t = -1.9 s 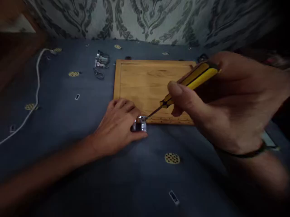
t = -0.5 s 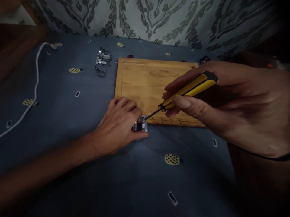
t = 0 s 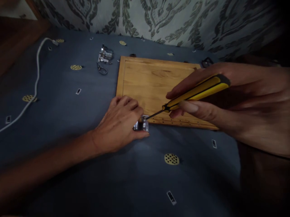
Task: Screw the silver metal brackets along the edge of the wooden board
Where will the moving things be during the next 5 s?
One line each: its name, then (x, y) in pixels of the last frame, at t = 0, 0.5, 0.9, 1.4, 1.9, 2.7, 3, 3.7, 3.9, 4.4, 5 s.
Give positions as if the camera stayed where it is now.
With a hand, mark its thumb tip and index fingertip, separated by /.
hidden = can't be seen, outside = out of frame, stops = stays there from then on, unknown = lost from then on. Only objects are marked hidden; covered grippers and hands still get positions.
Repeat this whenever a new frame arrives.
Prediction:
yellow and black screwdriver: (187, 98) (176, 94) (189, 89) (188, 89) (177, 92) (183, 100) (180, 95) (184, 101) (196, 93) (185, 96) (183, 103)
right hand: (171, 104)/(174, 99) (168, 99)/(165, 88) (165, 96)/(192, 92) (166, 93)/(192, 91) (165, 107)/(163, 85) (167, 104)/(182, 101) (174, 97)/(168, 75) (167, 105)/(182, 99) (188, 83)/(191, 85) (167, 93)/(187, 95) (168, 107)/(196, 101)

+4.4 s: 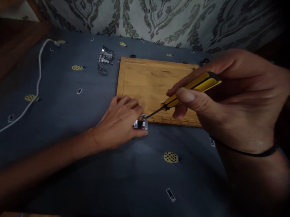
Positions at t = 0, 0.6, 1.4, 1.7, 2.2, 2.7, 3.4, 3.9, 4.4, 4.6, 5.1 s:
yellow and black screwdriver: (183, 93) (181, 99) (199, 90) (185, 97) (177, 97) (209, 87) (192, 90) (186, 105) (189, 98) (188, 96) (189, 94)
right hand: (166, 90)/(185, 92) (167, 103)/(193, 97) (199, 74)/(195, 84) (178, 88)/(201, 88) (175, 96)/(172, 78) (197, 80)/(209, 74) (176, 100)/(201, 90) (164, 115)/(200, 107) (179, 100)/(185, 89) (179, 100)/(181, 80) (180, 98)/(184, 79)

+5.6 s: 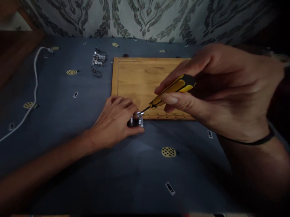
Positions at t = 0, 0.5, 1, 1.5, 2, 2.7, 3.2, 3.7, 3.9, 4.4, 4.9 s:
yellow and black screwdriver: (169, 93) (168, 93) (167, 93) (170, 89) (169, 90) (174, 98) hidden (158, 90) (164, 90) (159, 92) (180, 83)
right hand: (152, 104)/(177, 93) (159, 104)/(159, 96) (145, 97)/(174, 99) (152, 92)/(179, 94) (149, 94)/(173, 96) unknown

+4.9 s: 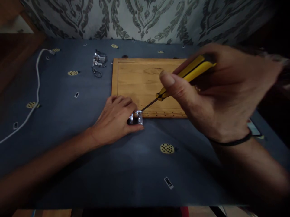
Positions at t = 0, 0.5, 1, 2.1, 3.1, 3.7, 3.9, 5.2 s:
yellow and black screwdriver: (179, 81) (167, 87) (167, 87) (168, 88) (176, 88) (170, 89) (167, 90) (167, 96)
right hand: (156, 72)/(181, 84) (149, 83)/(164, 88) (149, 83)/(163, 88) (151, 85)/(165, 93) (158, 82)/(175, 94) (149, 85)/(168, 94) (149, 93)/(160, 94) (155, 104)/(155, 97)

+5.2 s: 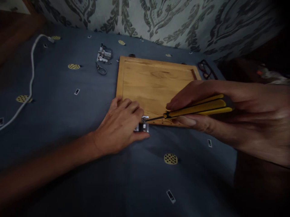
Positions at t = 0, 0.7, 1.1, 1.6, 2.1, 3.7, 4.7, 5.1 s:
yellow and black screwdriver: (188, 110) (208, 100) (191, 103) (185, 104) (184, 105) (207, 95) (183, 101) (185, 104)
right hand: (172, 117)/(172, 109) (175, 98)/(193, 103) (166, 99)/(186, 108) (163, 107)/(174, 105) (161, 107)/(176, 111) (183, 94)/(187, 99) (160, 109)/(168, 105) (165, 110)/(170, 108)

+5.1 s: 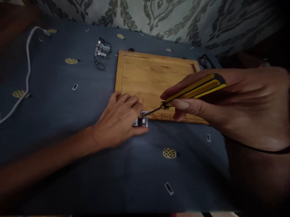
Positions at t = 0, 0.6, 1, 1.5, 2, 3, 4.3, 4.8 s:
yellow and black screwdriver: (185, 95) (185, 94) (194, 87) (185, 92) (185, 100) (188, 95) (183, 100) (184, 100)
right hand: (164, 101)/(169, 99) (163, 100)/(167, 91) (176, 88)/(182, 89) (163, 98)/(172, 96) (163, 108)/(181, 106) (162, 95)/(190, 99) (163, 107)/(173, 107) (164, 105)/(174, 108)

